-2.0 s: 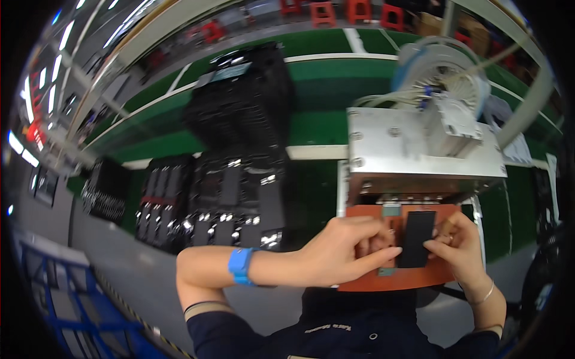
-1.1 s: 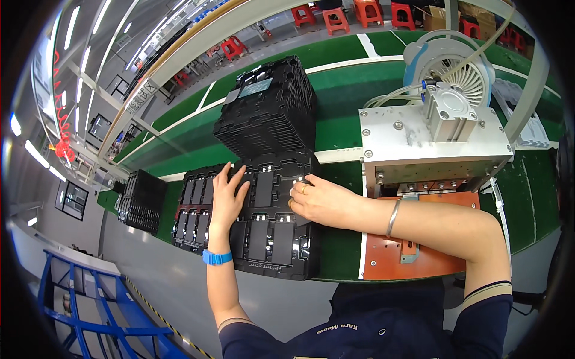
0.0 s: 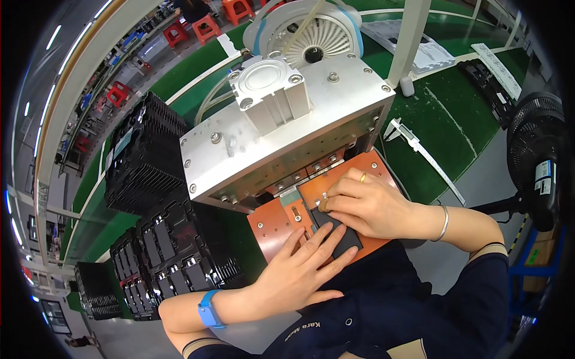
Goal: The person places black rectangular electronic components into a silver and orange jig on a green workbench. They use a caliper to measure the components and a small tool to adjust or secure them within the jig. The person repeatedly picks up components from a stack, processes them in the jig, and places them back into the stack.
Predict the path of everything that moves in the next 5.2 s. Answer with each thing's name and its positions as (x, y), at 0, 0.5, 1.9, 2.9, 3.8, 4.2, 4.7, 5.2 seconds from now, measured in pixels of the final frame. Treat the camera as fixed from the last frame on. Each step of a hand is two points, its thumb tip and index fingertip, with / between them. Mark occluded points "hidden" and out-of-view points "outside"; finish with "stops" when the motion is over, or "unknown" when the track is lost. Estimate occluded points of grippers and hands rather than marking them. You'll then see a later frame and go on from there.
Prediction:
black rectangular battery cell: (336, 232) (339, 232) (323, 206) (338, 234) (337, 203) (323, 228) (188, 221) (198, 210)
black rectangular battery cell: (164, 241) (164, 241) (164, 241) (164, 241) (164, 241) (164, 241) (164, 241) (177, 230)
left hand: (338, 293)/(354, 251) (338, 295)/(359, 253) (337, 281)/(333, 232) (344, 286)/(341, 244) (337, 267)/(336, 239) (295, 252)/(294, 244) (177, 224)/(171, 225) (185, 223)/(167, 217)
right hand: (339, 214)/(328, 205) (344, 215)/(333, 202) (348, 239)/(342, 218) (356, 241)/(349, 227) (352, 208)/(350, 182) (336, 248)/(341, 227) (290, 300)/(283, 292) (196, 277)/(191, 274)

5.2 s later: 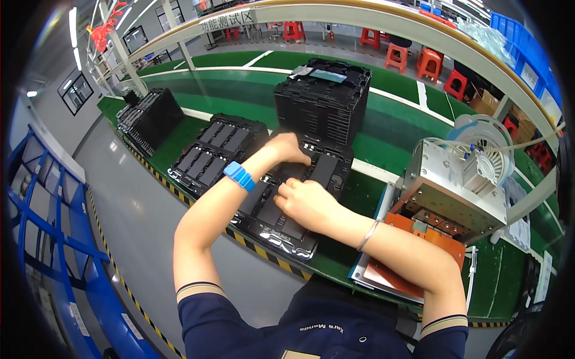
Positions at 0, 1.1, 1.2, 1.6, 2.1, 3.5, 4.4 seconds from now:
black rectangular battery cell: (297, 165) (345, 173) (343, 168) stops
black rectangular battery cell: (272, 206) (435, 266) (426, 265) (422, 265) (421, 267) (415, 261) (433, 248)
left hand: (308, 168)/(292, 149) (364, 172)/(352, 170) (391, 231)/(389, 221) (380, 312)/(410, 284) (379, 312)/(408, 286) (384, 305)/(405, 279) (403, 276)/(411, 258)
right hand: (287, 208)/(285, 202) (432, 282)/(432, 273) (428, 281)/(428, 270) (423, 266)/(425, 250) (419, 263)/(420, 251) (413, 284)/(423, 270) (429, 265)/(436, 258)

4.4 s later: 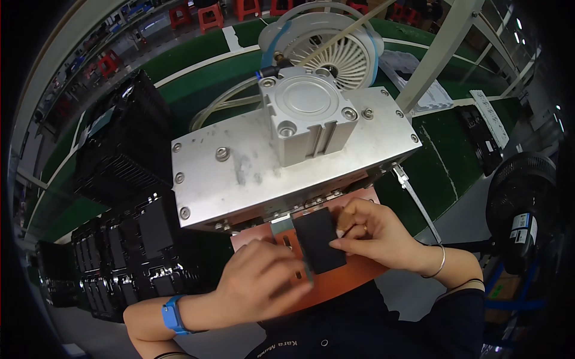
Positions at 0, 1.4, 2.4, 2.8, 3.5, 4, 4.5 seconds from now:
black rectangular battery cell: (155, 226) (231, 300) (324, 262) (322, 258) (323, 256) (313, 237) (316, 257)
black rectangular battery cell: (320, 241) (130, 244) stops
left hand: (308, 290)/(302, 265) (134, 256)/(105, 230) (319, 318)/(328, 279) (319, 316)/(328, 279) (316, 311)/(322, 273) (314, 304)/(312, 256) (318, 313)/(318, 276)
right hand: (336, 247)/(340, 232) (268, 283)/(239, 277) (328, 245)/(312, 229) (328, 242)/(312, 227) (341, 286)/(336, 262) (333, 272)/(329, 250) (335, 276)/(332, 256)

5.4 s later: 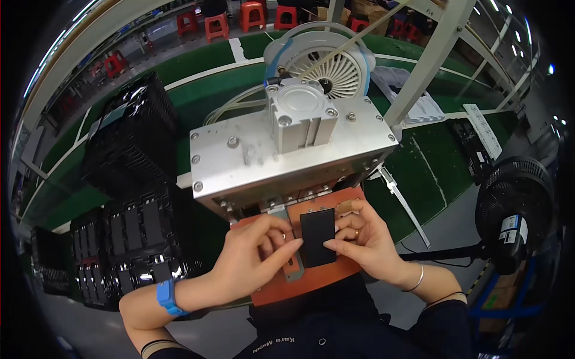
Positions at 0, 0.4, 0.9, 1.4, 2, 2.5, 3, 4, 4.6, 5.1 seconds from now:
black rectangular battery cell: (318, 238) (282, 264) (142, 290) (135, 281) stops
black rectangular battery cell: (163, 272) (163, 272) (163, 272) (173, 285) (252, 280) (316, 249) stops
black rectangular battery cell: (127, 282) (127, 282) (127, 282) (130, 280) (161, 221) stops
left hand: (298, 245)/(297, 229) (287, 258)/(283, 265) (143, 276)/(138, 287) (138, 282)/(124, 288) (155, 212)/(155, 228) (285, 294)/(284, 264) (313, 316)/(323, 273) (311, 316)/(320, 273) (310, 313)/(318, 272) (311, 311)/(319, 270)
right hand: (329, 244)/(333, 210) (296, 268)/(298, 230) (192, 271)/(189, 268) (171, 273)/(166, 271) (273, 260)/(254, 264) (331, 240)/(321, 231) (320, 233)/(309, 217) (332, 252)/(326, 232) (328, 262)/(327, 238) (331, 234)/(322, 218)

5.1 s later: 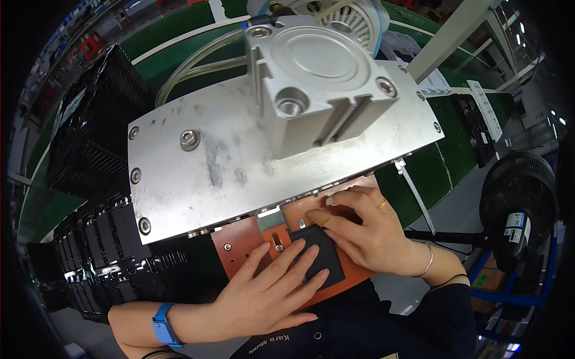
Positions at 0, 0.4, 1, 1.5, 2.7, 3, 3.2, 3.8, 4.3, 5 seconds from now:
black rectangular battery cell: (317, 257) (313, 241) (308, 247) (307, 230) (107, 300) (117, 302) stops
black rectangular battery cell: (130, 231) (130, 231) (130, 231) (130, 231) (136, 236) (146, 218) (158, 235) (323, 252) stops
left hand: (314, 318)/(321, 274) (310, 315)/(314, 268) (311, 311)/(313, 266) (306, 305)/(310, 267) (103, 285)/(96, 274) (124, 297)/(110, 280) (121, 299)/(112, 282) unknown
right hand: (335, 232)/(324, 215) (332, 279)/(327, 250) (329, 269)/(326, 243) (334, 278)/(316, 250) (164, 247)/(141, 238) (152, 224)/(139, 216) (173, 246)/(152, 241) (343, 234)/(332, 230) (327, 229)/(311, 217) (343, 280)/(339, 259)

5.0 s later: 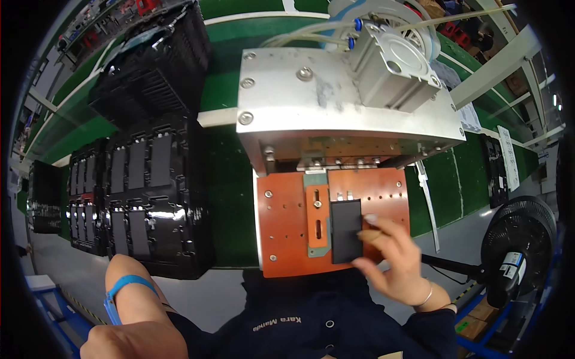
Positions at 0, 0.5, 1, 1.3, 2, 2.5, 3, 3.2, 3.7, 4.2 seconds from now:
black rectangular battery cell: (118, 171) (118, 171) (118, 171) (118, 171) (118, 171) (118, 171) (118, 171) (118, 171) (118, 171) (79, 155)
black rectangular battery cell: (161, 160) (161, 160) (161, 160) (161, 160) (161, 160) (161, 160) (161, 160) (161, 160) (161, 160) (116, 143)
black rectangular battery cell: (138, 232) (138, 232) (138, 232) (138, 232) (138, 232) (138, 232) (138, 232) (138, 232) (138, 232) (95, 212)
black rectangular battery cell: (137, 165) (137, 165) (137, 165) (137, 165) (137, 165) (137, 165) (137, 165) (137, 165) (137, 165) (96, 149)
black rectangular battery cell: (119, 232) (119, 232) (119, 232) (119, 232) (119, 232) (119, 232) (119, 232) (119, 232) (119, 232) (77, 217)
black rectangular battery cell: (346, 232) (337, 228) (337, 206) (336, 211) (338, 201) (318, 215) (177, 216) (176, 216) (176, 216) (122, 201)
black plastic tray: (145, 197) (145, 197) (145, 197) (145, 197) (145, 197) (145, 197) (145, 197) (145, 197) (142, 195) (99, 179)
left hand: outside (309, 285)/(329, 252) (316, 281)/(334, 237) (316, 282)/(332, 242) (315, 241)/(326, 209) (320, 232)/(311, 226) (161, 218)/(148, 223) (121, 217)/(110, 218) (111, 226)/(104, 216) (68, 217)/(69, 204)
right hand: (356, 261)/(361, 236) (346, 266)/(351, 249) (345, 240)/(352, 225) (344, 243)/(353, 228) (358, 211)/(366, 177) (325, 245)/(338, 200) (343, 241)/(337, 226) (346, 228)/(342, 221) (339, 234)/(338, 232) (344, 230)/(342, 226)

